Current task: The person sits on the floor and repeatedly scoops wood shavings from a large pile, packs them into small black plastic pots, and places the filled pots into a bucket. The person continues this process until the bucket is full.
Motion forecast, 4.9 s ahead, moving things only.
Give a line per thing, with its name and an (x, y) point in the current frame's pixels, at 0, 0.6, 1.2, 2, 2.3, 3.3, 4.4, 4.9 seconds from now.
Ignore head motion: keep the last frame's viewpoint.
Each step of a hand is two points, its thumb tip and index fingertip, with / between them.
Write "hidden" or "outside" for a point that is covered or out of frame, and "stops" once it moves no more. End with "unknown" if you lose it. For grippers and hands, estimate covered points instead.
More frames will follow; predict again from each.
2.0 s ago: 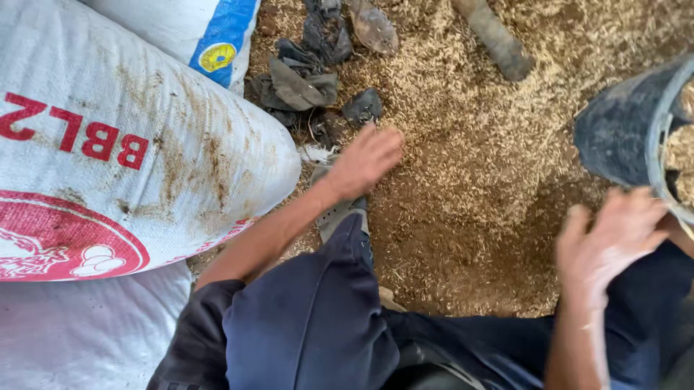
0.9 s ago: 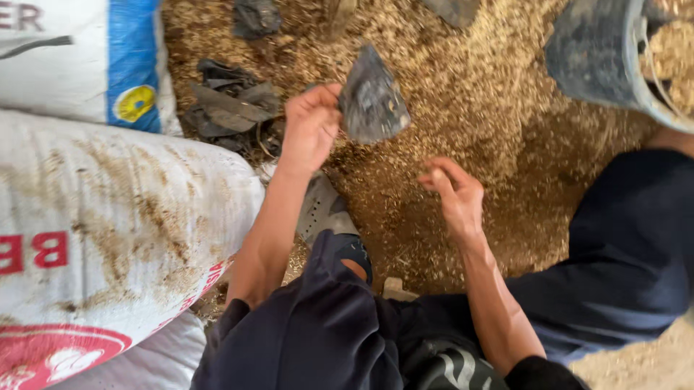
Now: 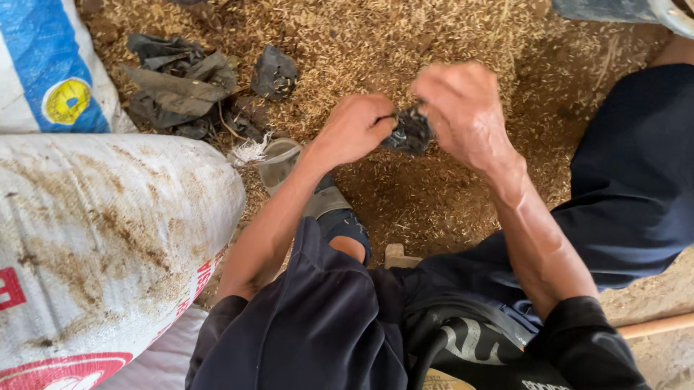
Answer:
small black plastic pot: (408, 131) (393, 117) (394, 132) (388, 135) (396, 136) (399, 129) (339, 93) (348, 80)
left hand: (392, 122)/(391, 118) (383, 142)/(383, 140) (388, 154)/(391, 152) (381, 150)/(379, 156) (393, 162)/(391, 138) (373, 145)/(372, 148) (321, 98)/(317, 79) (328, 67)/(331, 52)
right hand: (430, 101)/(423, 97) (392, 148)/(403, 127) (393, 153)/(399, 141) (403, 151)/(403, 149) (409, 152)/(401, 143) (416, 146)/(422, 154) (366, 20)/outside (380, 76)/(383, 24)

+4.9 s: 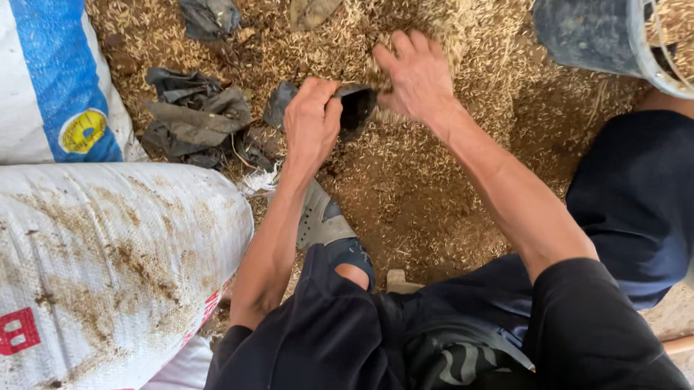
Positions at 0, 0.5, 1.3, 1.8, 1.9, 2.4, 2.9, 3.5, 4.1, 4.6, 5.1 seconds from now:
small black plastic pot: (354, 110) (387, 108) (387, 112) (379, 97) (376, 99) (380, 114) (386, 113) (386, 118) stops
left hand: (333, 95)/(336, 82) (374, 93)/(367, 98) (362, 97)/(359, 107) (366, 98)/(361, 104) (364, 101)/(358, 103) (352, 121)/(353, 119) (370, 99)/(361, 100) (371, 103)/(360, 105) (366, 102)/(360, 105) (365, 113)/(360, 115) (361, 114)/(357, 118)
right hand: (381, 100)/(386, 53) (434, 104)/(437, 97) (432, 100)/(418, 91) (390, 91)/(393, 60) (388, 87)/(385, 59) (454, 41)/outside (403, 133)/(417, 84) (420, 129)/(423, 113) (434, 103)/(420, 86) (390, 105)/(392, 82) (390, 119)/(388, 89)

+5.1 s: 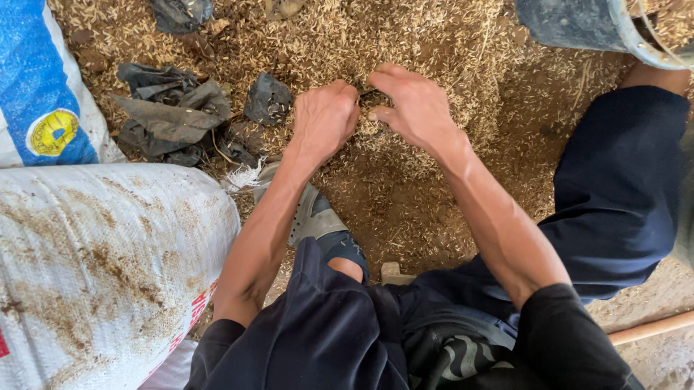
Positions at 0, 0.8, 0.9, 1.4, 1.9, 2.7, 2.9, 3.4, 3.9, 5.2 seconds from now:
left hand: (347, 105)/(344, 109) (356, 105)/(350, 108) (363, 104)/(357, 106) (358, 114)/(348, 105) (364, 132)/(345, 122) (355, 95)/(351, 98) (349, 111)/(341, 116) (350, 105)/(348, 111) (312, 97)/(309, 60) (355, 109)/(345, 118)
right hand: (377, 108)/(372, 76) (378, 99)/(377, 73) (381, 95)/(371, 82) (395, 118)/(392, 118) (394, 90)/(389, 96) (388, 88)/(377, 87) (386, 109)/(387, 95) (376, 101)/(372, 76) (390, 144)/(398, 96) (388, 145)/(386, 109)

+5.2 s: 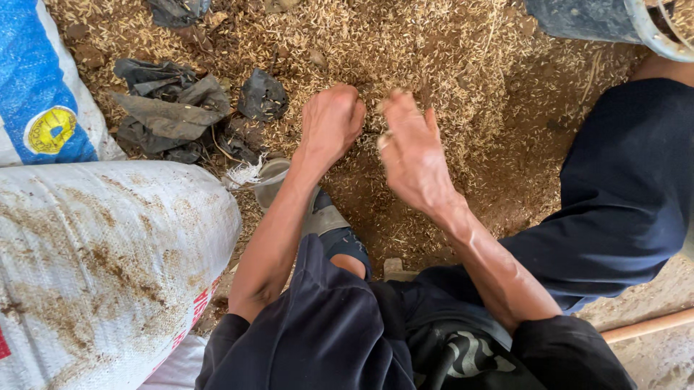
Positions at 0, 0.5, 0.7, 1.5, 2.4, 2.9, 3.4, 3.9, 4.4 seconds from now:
small black plastic pot: (372, 113) (379, 108) (378, 110) (353, 104) (367, 115) (367, 115) (367, 111) (376, 109) (372, 104)
left hand: (357, 103)/(346, 112) (361, 105)/(347, 106) (355, 106)/(347, 105) (328, 112)/(328, 101) (332, 108)/(330, 90) (336, 106)/(334, 92) (352, 113)/(350, 101) (356, 111)/(346, 113) (351, 101)/(349, 105)
right hand: (391, 139)/(388, 102) (422, 118)/(423, 96) (455, 98)/(509, 66) (442, 131)/(466, 113) (399, 146)/(405, 130) (413, 122)/(408, 93) (351, 173)/(369, 115) (381, 96)/(375, 83) (381, 91)/(379, 83)

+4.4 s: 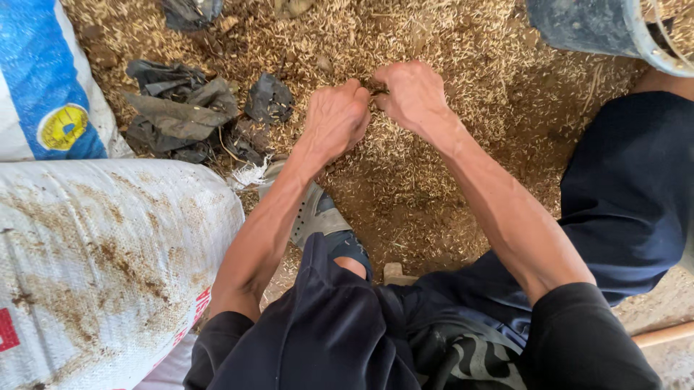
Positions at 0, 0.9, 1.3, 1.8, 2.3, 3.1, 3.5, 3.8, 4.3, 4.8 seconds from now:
small black plastic pot: (376, 108) (390, 96) (392, 105) (384, 115) (395, 108) (387, 113) (390, 112) (391, 120) stops
left hand: (356, 105)/(354, 109) (369, 80)/(370, 82) (372, 100)/(368, 99) (365, 115)/(359, 116) (371, 103)/(376, 103) (371, 112)/(371, 113) (368, 93)/(370, 94) (331, 126)/(336, 101) (341, 161)/(325, 128) (341, 153)/(323, 125)
right hand: (386, 96)/(384, 88) (403, 93)/(400, 97) (396, 98)/(387, 79) (409, 118)/(405, 118) (407, 96)/(398, 90) (390, 116)/(398, 100) (400, 90)/(411, 75) (388, 167)/(412, 138) (419, 136)/(417, 124) (370, 169)/(387, 120)

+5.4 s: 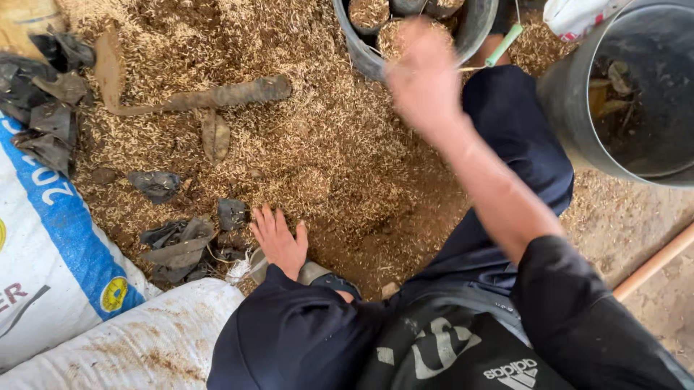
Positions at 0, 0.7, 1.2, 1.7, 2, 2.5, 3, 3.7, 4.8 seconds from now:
small black plastic pot: (311, 186) (311, 186) (311, 186) (311, 186) (311, 186) (309, 186) (374, 119) (430, 36) (432, 36)
small black plastic pot: hidden (431, 39) outside outside hidden hidden hidden outside outside
right hand: (396, 67)/(405, 43) (451, 38)/(453, 44) outside outside unknown

